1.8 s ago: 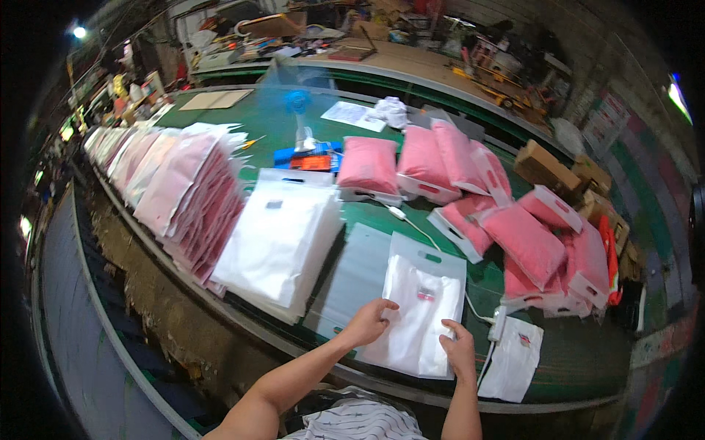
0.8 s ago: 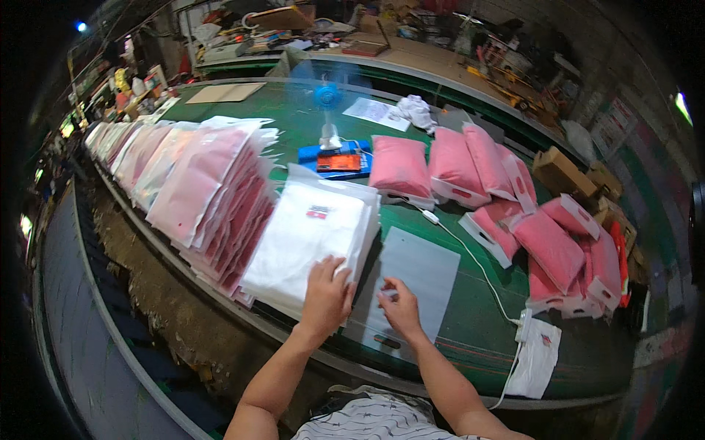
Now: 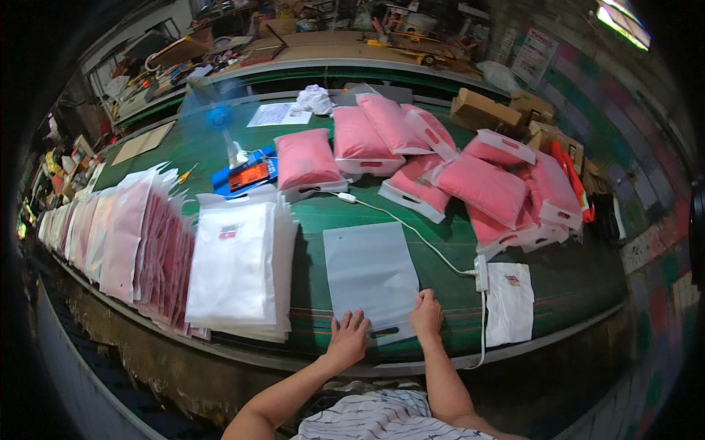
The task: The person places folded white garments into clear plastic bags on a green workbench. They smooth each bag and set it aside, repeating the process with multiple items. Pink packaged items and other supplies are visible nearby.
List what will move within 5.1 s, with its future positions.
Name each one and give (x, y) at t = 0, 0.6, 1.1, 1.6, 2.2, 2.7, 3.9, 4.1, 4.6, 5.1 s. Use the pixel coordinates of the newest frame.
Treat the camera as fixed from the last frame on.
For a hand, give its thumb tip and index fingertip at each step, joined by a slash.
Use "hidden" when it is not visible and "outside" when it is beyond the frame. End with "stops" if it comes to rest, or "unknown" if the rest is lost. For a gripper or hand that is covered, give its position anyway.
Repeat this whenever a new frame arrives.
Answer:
clear plastic bag with handle: (372, 280) (389, 287) (380, 284) stops
folded white shirt: (509, 302) (508, 303) (505, 303) (523, 301) (417, 303) (411, 303) (409, 297) (409, 297) (404, 287) (411, 288)
left hand: (365, 342)/(365, 320) (435, 339)/(437, 323) (494, 319)/(478, 306) (495, 328)/(501, 313) (351, 296)/(363, 299) (400, 330)/(401, 335) (380, 333)/(376, 318) (382, 334)/(379, 319) (409, 321)/(400, 306) (396, 333)/(392, 326)
right hand: (418, 297)/(421, 297) (510, 311)/(514, 309) (518, 297)/(525, 294) (532, 288)/(535, 288) (416, 367)/(412, 366) (439, 290)/(445, 279) (438, 325)/(432, 315) (437, 326)/(432, 315) (408, 343)/(416, 319) (421, 324)/(423, 312)

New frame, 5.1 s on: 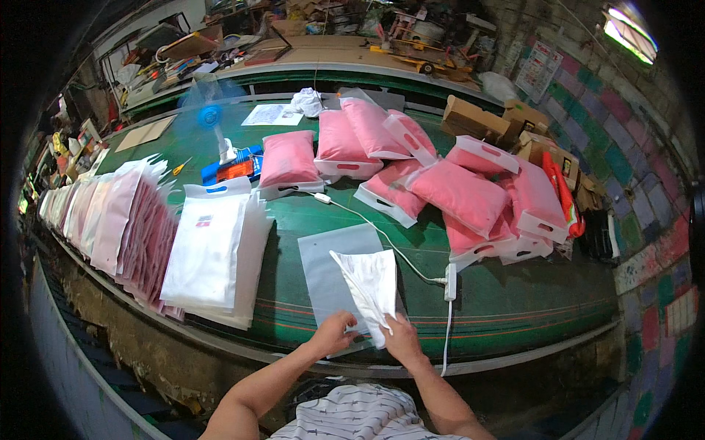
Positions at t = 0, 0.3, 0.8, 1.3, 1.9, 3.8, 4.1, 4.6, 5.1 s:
folded white shirt: (372, 290) (401, 287) (397, 370) (391, 349) (364, 286) (349, 277) stops
left hand: (357, 334)/(354, 326) (348, 341)/(348, 334) (340, 337)/(349, 326) (336, 340)/(360, 327) (359, 345)/(385, 325) (334, 340)/(326, 331) (328, 334)/(326, 328) (323, 334)/(318, 323) (322, 335)/(318, 326)
right hand: (382, 328)/(386, 316) (417, 334)/(419, 318) (449, 384)/(437, 372) (434, 365)/(427, 353) (387, 337)/(386, 329) (353, 365)/(351, 348) (337, 348)/(333, 337) (367, 332)/(363, 327) (410, 321)/(405, 316)

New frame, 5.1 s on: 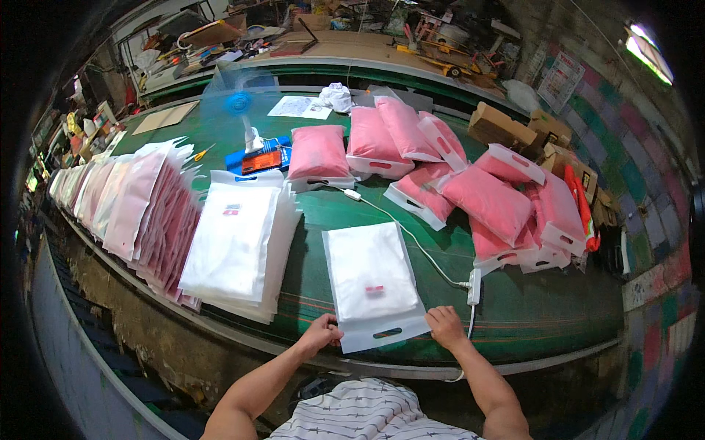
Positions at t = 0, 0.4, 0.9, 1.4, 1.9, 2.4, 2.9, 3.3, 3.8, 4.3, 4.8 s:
clear plastic bag with handle: (372, 285) (373, 281) (361, 252) (381, 294) (381, 294) (380, 293) (381, 293) (380, 293) (371, 317) (281, 229) (224, 236)
folded white shirt: (371, 274) (370, 270) (362, 265) (380, 306) (379, 305) (379, 305) (379, 305) (379, 305) (369, 329) (281, 241) (223, 245)
left hand: (344, 333)/(340, 323) (351, 310)/(347, 296) (350, 229)/(363, 208) (364, 287)/(363, 267) (378, 289)/(375, 269) (379, 288)/(374, 270) (375, 312)/(369, 287) (352, 323)/(349, 305) (339, 353)/(344, 320) (225, 278)/(239, 252) (188, 253)/(191, 240)
right hand: (432, 323)/(428, 317) (398, 293)/(383, 277) (391, 263)/(394, 253) (399, 286)/(406, 269) (382, 286)/(387, 268) (383, 285)/(388, 268) (382, 304)/(391, 283) (406, 313)/(418, 293) (402, 352)/(399, 331) (327, 284)/(322, 247) (261, 267)/(263, 240)

